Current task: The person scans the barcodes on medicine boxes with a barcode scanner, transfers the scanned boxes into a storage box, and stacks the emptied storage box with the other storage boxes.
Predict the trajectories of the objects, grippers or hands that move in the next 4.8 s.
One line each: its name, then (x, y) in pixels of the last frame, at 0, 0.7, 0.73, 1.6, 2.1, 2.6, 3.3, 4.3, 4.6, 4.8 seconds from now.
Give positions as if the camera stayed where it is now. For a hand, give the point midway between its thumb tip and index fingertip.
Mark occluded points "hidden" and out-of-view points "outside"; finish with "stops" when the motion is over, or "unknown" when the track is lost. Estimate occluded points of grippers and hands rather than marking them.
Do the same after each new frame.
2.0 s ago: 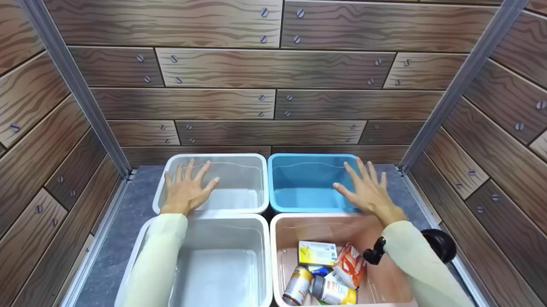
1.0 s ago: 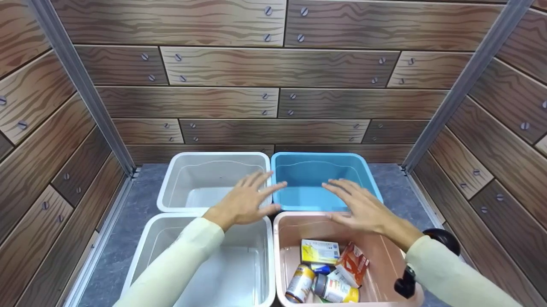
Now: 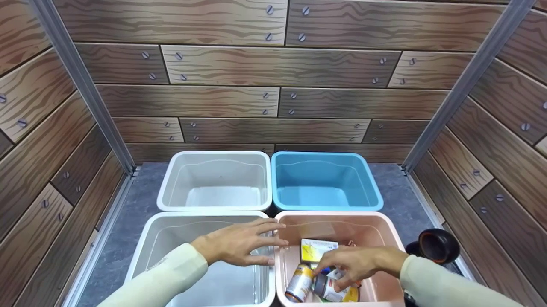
white and yellow pill bottle with grey cap: (335, 291) (340, 292) (341, 293) (341, 230) (351, 217) (390, 207) (432, 246) (432, 261) (436, 263) (439, 264)
right hand: (331, 283) (335, 295) (336, 295) (354, 229) (367, 216) (402, 211) (447, 247) (445, 263) stops

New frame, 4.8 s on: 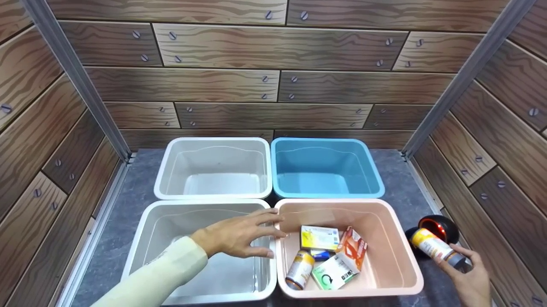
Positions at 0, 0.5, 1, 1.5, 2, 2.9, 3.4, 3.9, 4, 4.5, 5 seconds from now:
white and yellow pill bottle with grey cap: (438, 250) (429, 247) (424, 250) (426, 247) (425, 243) (428, 244) (423, 249) (422, 185) (403, 172) (326, 166) (305, 181)
right hand: (443, 251) (444, 250) (437, 253) (431, 252) (432, 249) (443, 246) (437, 246) (433, 188) (415, 175) (337, 163) (316, 176)

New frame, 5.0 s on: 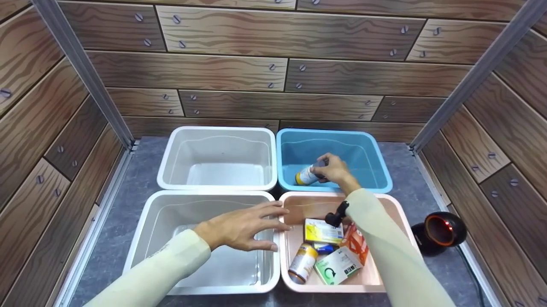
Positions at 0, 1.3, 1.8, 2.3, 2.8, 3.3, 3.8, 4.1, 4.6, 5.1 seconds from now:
red and white medicine box: (356, 245) (356, 245) (361, 256) (369, 262) (361, 245) (348, 217) (350, 220) (349, 215) (353, 211) (362, 206)
right hand: (322, 169) (341, 241) (354, 256) (368, 256) (369, 237) (358, 216) (356, 212) (359, 211) (365, 211) (370, 205)

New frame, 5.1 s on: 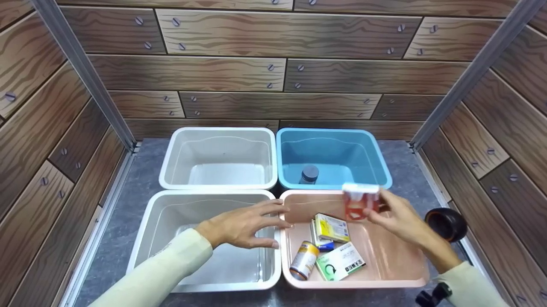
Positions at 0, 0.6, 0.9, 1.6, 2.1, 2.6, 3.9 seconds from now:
red and white medicine box: (361, 202) (441, 201) (432, 222) (429, 230) (439, 190) (372, 141) (250, 152)
right hand: (369, 202) (450, 200) (443, 221) (430, 234) (450, 192) (384, 139) (261, 149)

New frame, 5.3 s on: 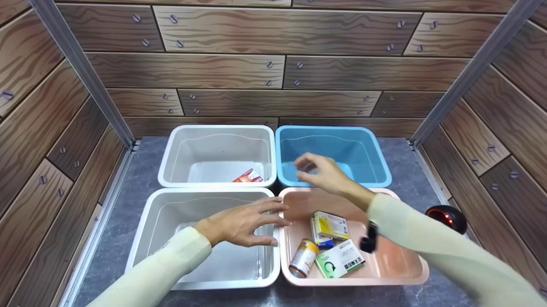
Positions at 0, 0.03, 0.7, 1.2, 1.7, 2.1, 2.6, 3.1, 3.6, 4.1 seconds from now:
yellow and white medicine box: (332, 225) (332, 225) (328, 228) (349, 243) (345, 238) (343, 209) (353, 202) (388, 189) (436, 207) (422, 232)
right hand: (301, 175) (304, 178) (325, 227) (341, 239) (354, 236) (349, 209) (365, 201) (398, 191) (443, 212) (430, 236)

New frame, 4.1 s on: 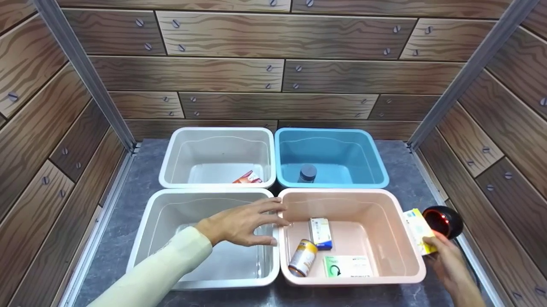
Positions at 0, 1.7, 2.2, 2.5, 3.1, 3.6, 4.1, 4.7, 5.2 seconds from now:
yellow and white medicine box: (419, 231) hidden (274, 148) (254, 159) (223, 167) stops
white and orange pill bottle with grey cap: (303, 258) (303, 258) (303, 258) (303, 258) (303, 258) (303, 258) (303, 258) (306, 260) (328, 214)

